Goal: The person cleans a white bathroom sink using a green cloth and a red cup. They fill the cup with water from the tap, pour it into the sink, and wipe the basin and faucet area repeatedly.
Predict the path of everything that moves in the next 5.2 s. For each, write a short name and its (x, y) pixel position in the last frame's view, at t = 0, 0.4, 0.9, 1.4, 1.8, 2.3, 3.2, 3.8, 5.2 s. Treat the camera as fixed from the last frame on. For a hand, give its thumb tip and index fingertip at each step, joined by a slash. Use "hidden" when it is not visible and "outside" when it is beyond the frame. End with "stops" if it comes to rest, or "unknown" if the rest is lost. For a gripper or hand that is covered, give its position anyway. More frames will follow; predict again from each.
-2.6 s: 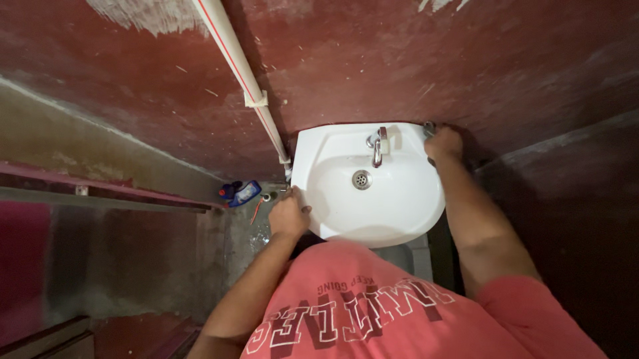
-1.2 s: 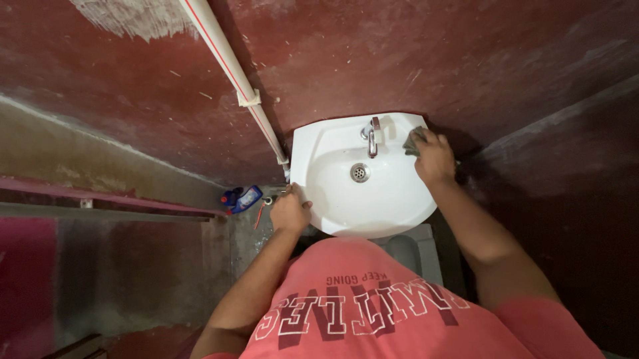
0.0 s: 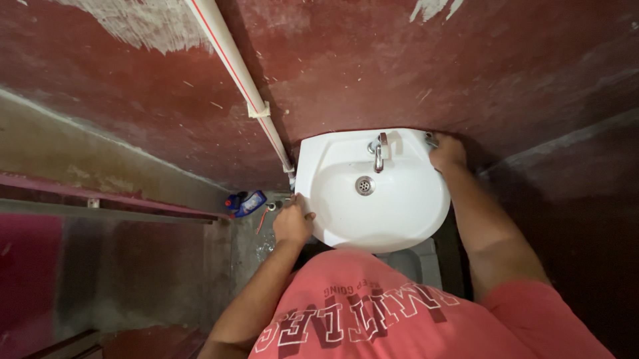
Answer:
green cloth: (431, 141) (412, 147) (436, 154) (420, 149) (435, 172) (427, 144) (443, 173) (449, 201) (453, 220)
left hand: (312, 215)/(297, 194) (313, 213)/(296, 193) (312, 214)/(297, 194) (311, 215)/(298, 198) (311, 213)/(298, 195) (313, 215)/(301, 199) (320, 189)/(324, 162) stops
right hand: (437, 146)/(434, 133) (422, 161)/(410, 141) (440, 158)/(435, 147) (430, 158)/(420, 139) (442, 180)/(433, 159) (434, 148)/(426, 134) (445, 184)/(441, 164) (451, 217)/(448, 192) (453, 228)/(455, 210)

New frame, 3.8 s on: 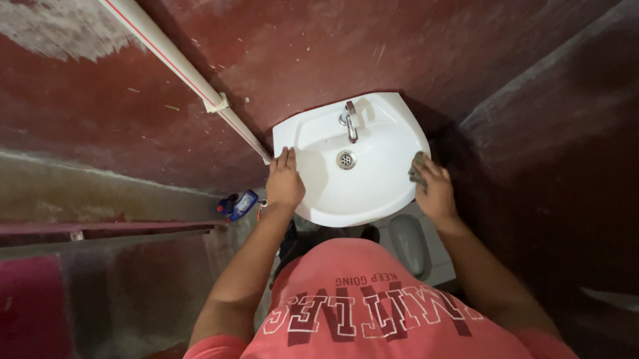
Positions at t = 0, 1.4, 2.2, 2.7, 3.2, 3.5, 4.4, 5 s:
green cloth: (417, 170) (425, 188) (419, 156) (421, 140) (428, 182) (404, 206) (421, 166) (416, 176)
right hand: (421, 185)/(415, 161) (426, 195)/(426, 177) (429, 166)/(418, 143) (424, 144)/(417, 126) (426, 187)/(429, 170) (405, 222)/(405, 196) (418, 170)/(424, 160) (418, 183)/(418, 166)

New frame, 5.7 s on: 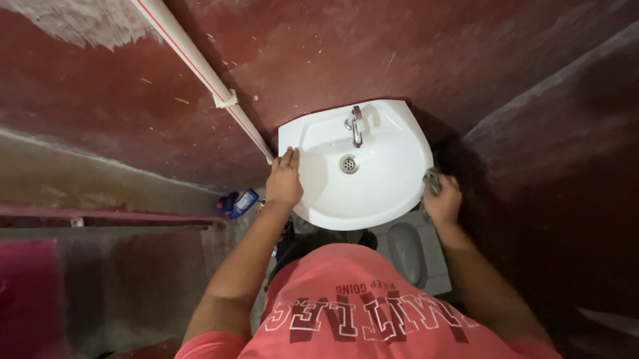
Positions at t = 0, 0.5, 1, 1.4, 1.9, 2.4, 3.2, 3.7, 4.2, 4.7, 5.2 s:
green cloth: (432, 182) (403, 211) (428, 170) (409, 187) (355, 227) (393, 220) (432, 155) (420, 208) (374, 230) (425, 177) (421, 138)
right hand: (429, 183)/(434, 174) (402, 221)/(405, 203) (429, 173)/(428, 159) (410, 200)/(411, 183) (364, 234)/(354, 226) (396, 237)/(391, 221) (434, 159)/(434, 149) (418, 210)/(422, 203) (382, 245)/(370, 227) (428, 183)/(425, 165) (427, 142)/(421, 128)

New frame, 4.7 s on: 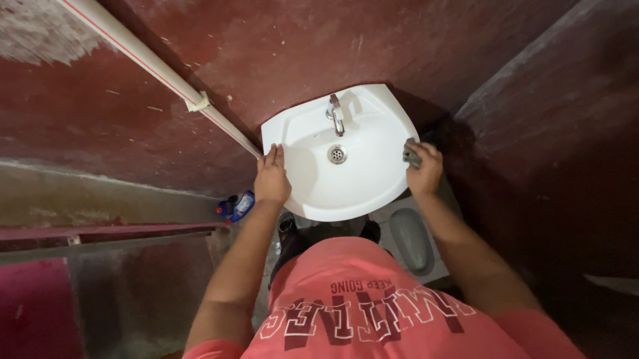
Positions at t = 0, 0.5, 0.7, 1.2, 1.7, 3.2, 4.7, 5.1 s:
green cloth: (410, 155) (404, 116) (408, 118) (424, 162) (374, 228) (345, 208) (305, 199) (359, 188)
left hand: (283, 173)/(279, 145) (279, 173)/(277, 147) (280, 173)/(278, 146) (281, 172)/(279, 145) (283, 173)/(278, 146) (283, 191)/(282, 169) (249, 195)/(247, 183) (250, 196)/(249, 184)
right hand: (414, 160)/(409, 143) (410, 120)/(403, 106) (413, 125)/(408, 111) (419, 162)/(424, 157) (371, 210)/(367, 213) (353, 211)/(338, 207) (319, 207)/(293, 206) (364, 215)/(344, 215)

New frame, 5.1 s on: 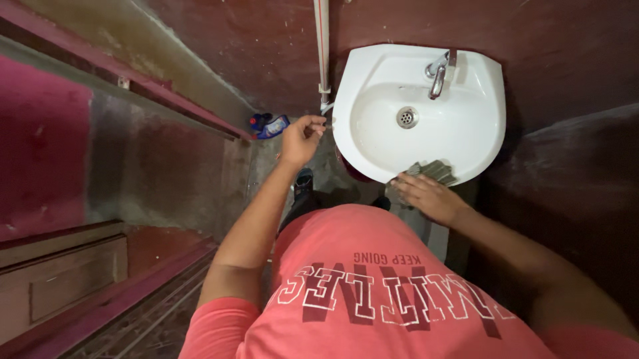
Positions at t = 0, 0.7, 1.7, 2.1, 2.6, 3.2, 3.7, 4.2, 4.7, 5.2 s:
green cloth: (427, 175) (365, 128) (394, 63) (390, 62) (366, 118) (373, 62) (386, 61) (385, 60) (371, 61) (381, 64)
left hand: (318, 133)/(322, 120) (312, 135)/(316, 124) (306, 146)/(311, 134) (307, 146)/(312, 134) (316, 135)/(319, 122) (319, 137)/(324, 126) (319, 139)/(322, 132) (314, 146)/(318, 138) (309, 147)/(313, 139) (308, 153)/(314, 141)
right hand: (417, 202)/(398, 193) (347, 150)/(334, 144) (410, 72)/(389, 58) (361, 78)/(354, 76) (349, 144)/(339, 143) (392, 73)/(369, 57) (401, 73)/(383, 55) (357, 76)/(351, 76) (384, 66)/(373, 56) (395, 74)/(382, 59)

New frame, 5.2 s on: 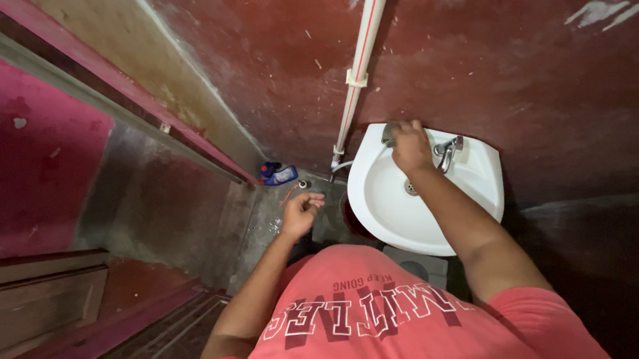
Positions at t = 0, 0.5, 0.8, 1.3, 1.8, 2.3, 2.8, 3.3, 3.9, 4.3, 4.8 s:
green cloth: (389, 135) (395, 138) (377, 151) (376, 136) (362, 161) (374, 145) (379, 155) (372, 165) (374, 148) (380, 162) (379, 133)
left hand: (315, 207)/(321, 197) (313, 208)/(319, 198) (313, 207)/(318, 198) (316, 204)/(320, 198) (349, 198)/(346, 177) (352, 205)/(347, 180) (349, 205)/(347, 185) (342, 204)/(343, 186) (345, 207)/(346, 189) stops
right hand: (401, 145)/(390, 130) (372, 155)/(359, 153) (392, 160)/(373, 150) (384, 141)/(372, 135) (374, 171)/(354, 164) (388, 158)/(369, 143) (365, 165)/(350, 161) (389, 176)/(366, 162) (374, 151)/(357, 143) (366, 172)/(349, 168) (391, 136)/(377, 124)

